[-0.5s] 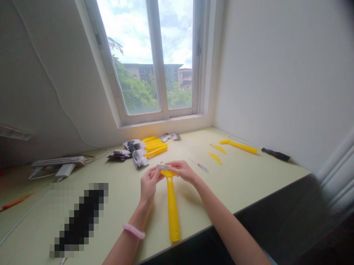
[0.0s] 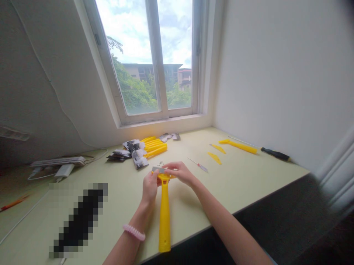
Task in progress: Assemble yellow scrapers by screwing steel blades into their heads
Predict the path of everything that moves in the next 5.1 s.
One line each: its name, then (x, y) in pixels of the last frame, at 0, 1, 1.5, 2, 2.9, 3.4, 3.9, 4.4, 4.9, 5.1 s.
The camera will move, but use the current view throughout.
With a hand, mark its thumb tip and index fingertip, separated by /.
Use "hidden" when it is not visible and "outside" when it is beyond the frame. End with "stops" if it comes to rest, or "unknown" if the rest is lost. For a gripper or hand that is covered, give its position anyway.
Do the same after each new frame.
yellow scraper handle: (165, 208) (162, 205) (163, 202) (166, 200) (159, 207) (161, 205) (157, 203) stops
steel scraper blade: (160, 170) (157, 169) (157, 167) (160, 166) (158, 169) (159, 169) (156, 168) (151, 168) (155, 170) (155, 170)
yellow blade clamp plate: (215, 158) (215, 158) (215, 158) (215, 158) (215, 158) (215, 158) (215, 158) (210, 153) (205, 154) (182, 152)
left hand: (160, 169)/(163, 171) (153, 168)/(156, 170) (150, 168)/(153, 170) (154, 167)/(153, 167) (153, 168)/(147, 169) (159, 169)/(162, 170) (153, 168)/(155, 171) (150, 169)/(152, 172) (153, 169)/(155, 172) (153, 169)/(154, 172)
right hand: (166, 171)/(162, 169) (168, 170)/(168, 170) (170, 168)/(169, 169) (172, 167)/(172, 168) (169, 171)/(169, 174) (170, 170)/(171, 173) (167, 168)/(166, 171) (209, 155)/(207, 153) (206, 152)/(205, 149) (184, 152)/(182, 143)

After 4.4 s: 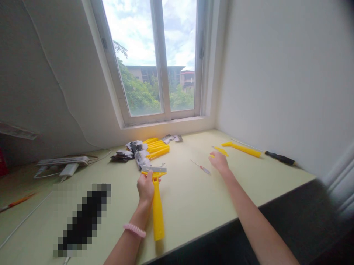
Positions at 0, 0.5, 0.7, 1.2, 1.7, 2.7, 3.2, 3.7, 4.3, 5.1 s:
yellow scraper handle: (157, 202) (158, 205) (158, 204) (158, 204) (158, 204) (160, 206) (162, 206) (162, 207) (162, 208) (159, 205)
yellow blade clamp plate: (213, 155) (208, 156) (186, 154) (160, 171) (157, 172) (157, 174) (156, 175) (156, 175) (157, 177) (157, 173)
right hand: (211, 157)/(210, 155) (209, 154)/(208, 151) (187, 154)/(185, 145) (164, 170)/(163, 170) (162, 171)/(163, 172) (163, 172)/(163, 174) (162, 174)/(161, 173) (162, 174)/(159, 171) (162, 175)/(159, 172) (163, 173)/(162, 171)

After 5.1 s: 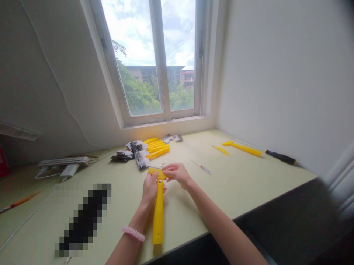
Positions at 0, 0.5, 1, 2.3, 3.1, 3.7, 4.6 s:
yellow blade clamp plate: (157, 173) (157, 174) (159, 173) (156, 173) (161, 178) (166, 180) (160, 176)
left hand: (158, 171)/(160, 173) (158, 170)/(153, 170) (156, 171)/(150, 168) (158, 172)/(158, 176) (163, 177)/(162, 177) (166, 179)/(167, 176) (162, 176)/(161, 176)
right hand: (163, 173)/(163, 171) (162, 172)/(163, 171) (165, 167)/(164, 167) (167, 169)/(167, 172) (167, 165)/(165, 166) (159, 174)/(158, 172) (167, 165)/(166, 166)

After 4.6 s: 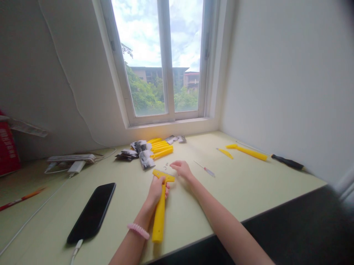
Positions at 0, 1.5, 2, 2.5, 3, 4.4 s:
yellow scraper handle: (161, 205) (161, 204) (160, 204) (160, 204) (160, 203) (166, 177)
left hand: (166, 176)/(165, 176) (164, 176)/(162, 176) (165, 176)/(163, 176) (165, 175)/(164, 176) (166, 174)/(166, 175) (166, 183)/(171, 171)
right hand: (171, 166)/(169, 166) (171, 174)/(169, 174) (168, 178)/(167, 174) (169, 175)/(170, 177) (172, 175)/(171, 177) (175, 170)/(175, 171)

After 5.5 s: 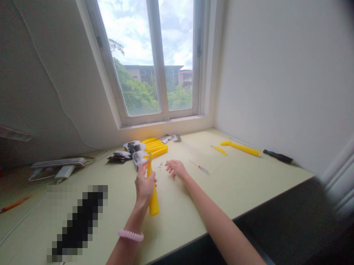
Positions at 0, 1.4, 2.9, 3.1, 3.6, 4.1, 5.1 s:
yellow scraper handle: (152, 185) (146, 189) (145, 191) (146, 192) (146, 192) (146, 194) (147, 190)
right hand: (168, 162)/(165, 167) (163, 164)/(162, 165) (164, 167)/(163, 166) (164, 168)/(163, 167) (165, 167)/(164, 167) (166, 169)/(166, 168) (202, 168)/(202, 168)

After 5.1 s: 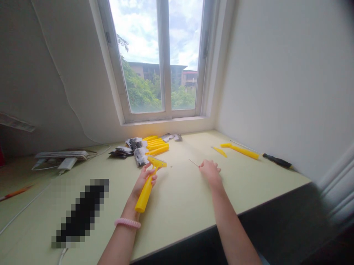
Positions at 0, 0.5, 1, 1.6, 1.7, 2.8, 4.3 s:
small clear-handled screwdriver: (199, 166) (183, 157) (177, 159) (177, 160) (177, 160) (178, 162) (178, 163)
right hand: (202, 167)/(202, 168) (185, 155)/(184, 154) (180, 158)/(179, 157) (180, 158)/(179, 158) (180, 159)/(179, 158) (182, 158)/(181, 160) (182, 160)/(182, 160)

